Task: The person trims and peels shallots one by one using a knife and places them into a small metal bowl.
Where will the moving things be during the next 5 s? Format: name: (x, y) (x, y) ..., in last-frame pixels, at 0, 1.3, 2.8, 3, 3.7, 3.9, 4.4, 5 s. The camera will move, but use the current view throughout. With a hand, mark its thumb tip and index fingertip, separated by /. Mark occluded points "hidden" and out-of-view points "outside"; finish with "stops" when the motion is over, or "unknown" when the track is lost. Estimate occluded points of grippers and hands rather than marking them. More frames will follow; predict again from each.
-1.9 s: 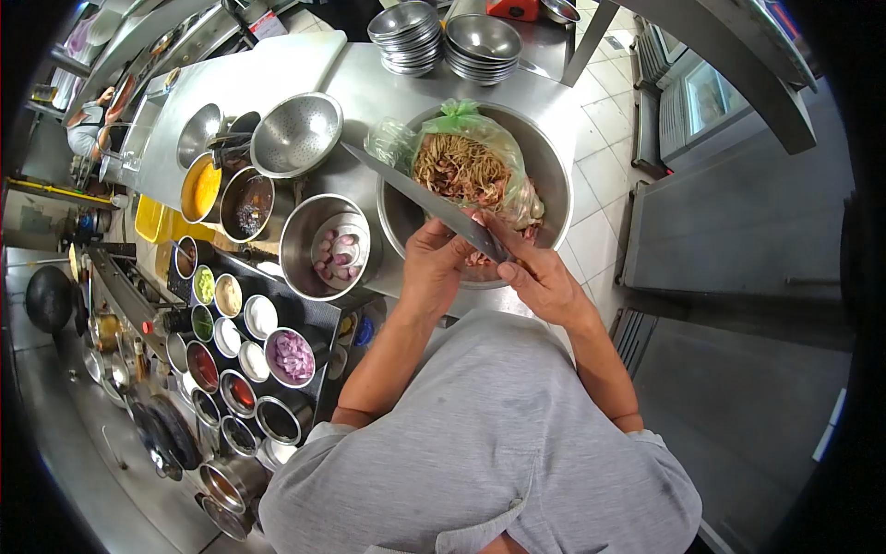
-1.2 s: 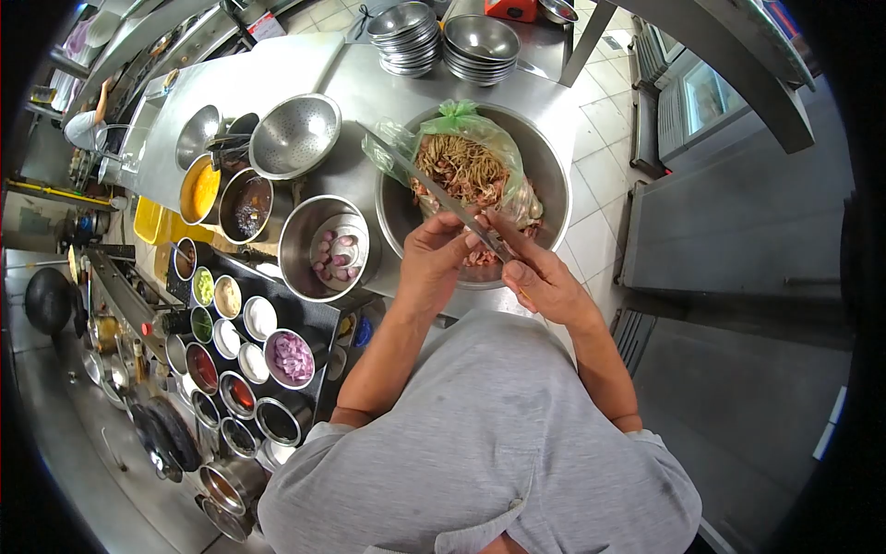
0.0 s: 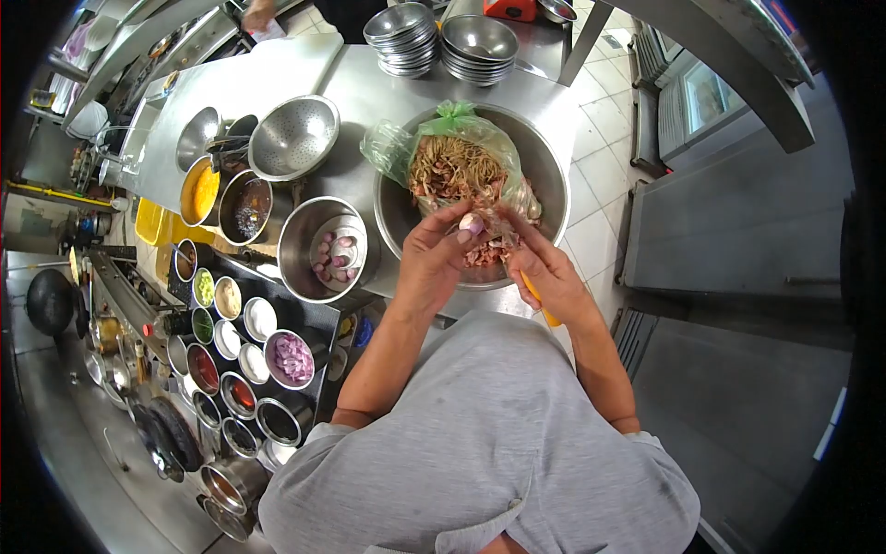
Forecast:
long knife with yellow handle: (493, 222) (453, 217) (443, 221) (442, 223) (456, 208) (485, 210) (456, 210) (453, 210)
right hand: (526, 249)/(505, 213) (502, 269)/(488, 228) (492, 272)/(483, 228) (491, 272)/(483, 228) (506, 262)/(487, 217) (515, 252)/(494, 218) (502, 270)/(493, 217) (497, 268)/(482, 223)

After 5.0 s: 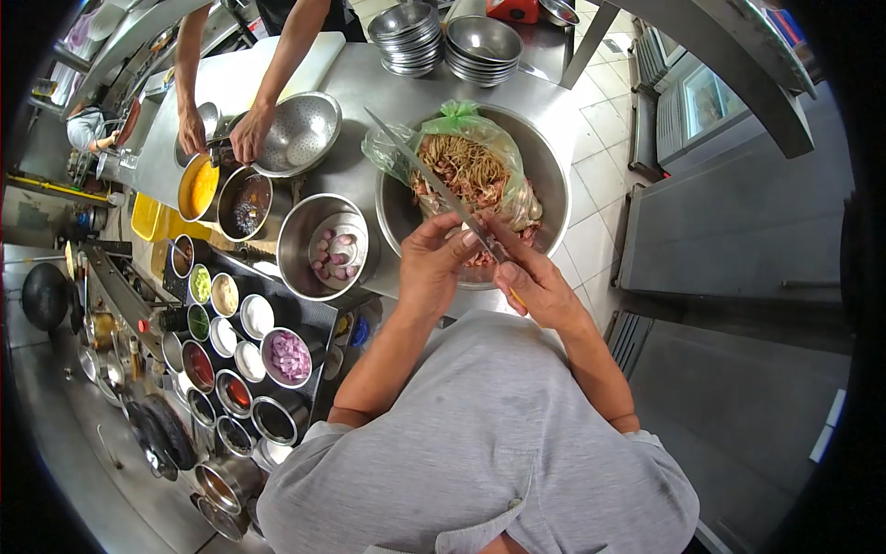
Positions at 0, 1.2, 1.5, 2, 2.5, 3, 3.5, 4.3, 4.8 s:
long knife with yellow handle: (458, 208) (511, 199) (517, 193) (490, 206) (450, 222) (450, 220) (502, 212) (453, 218) (449, 220)
left hand: (469, 237)/(464, 214) (465, 227)/(472, 207) (459, 223)/(468, 206) (457, 220)/(467, 207) (462, 229)/(472, 214) (468, 238)/(472, 219) (466, 227)/(475, 206) (468, 232)/(473, 213) (470, 237)/(471, 217)
right hand: (502, 266)/(486, 221) (535, 240)/(511, 209) (540, 239)/(518, 208) (519, 250)/(510, 213) (500, 271)/(491, 224) (497, 266)/(491, 224) (524, 245)/(510, 209) (502, 265)/(496, 217) (500, 270)/(495, 223)

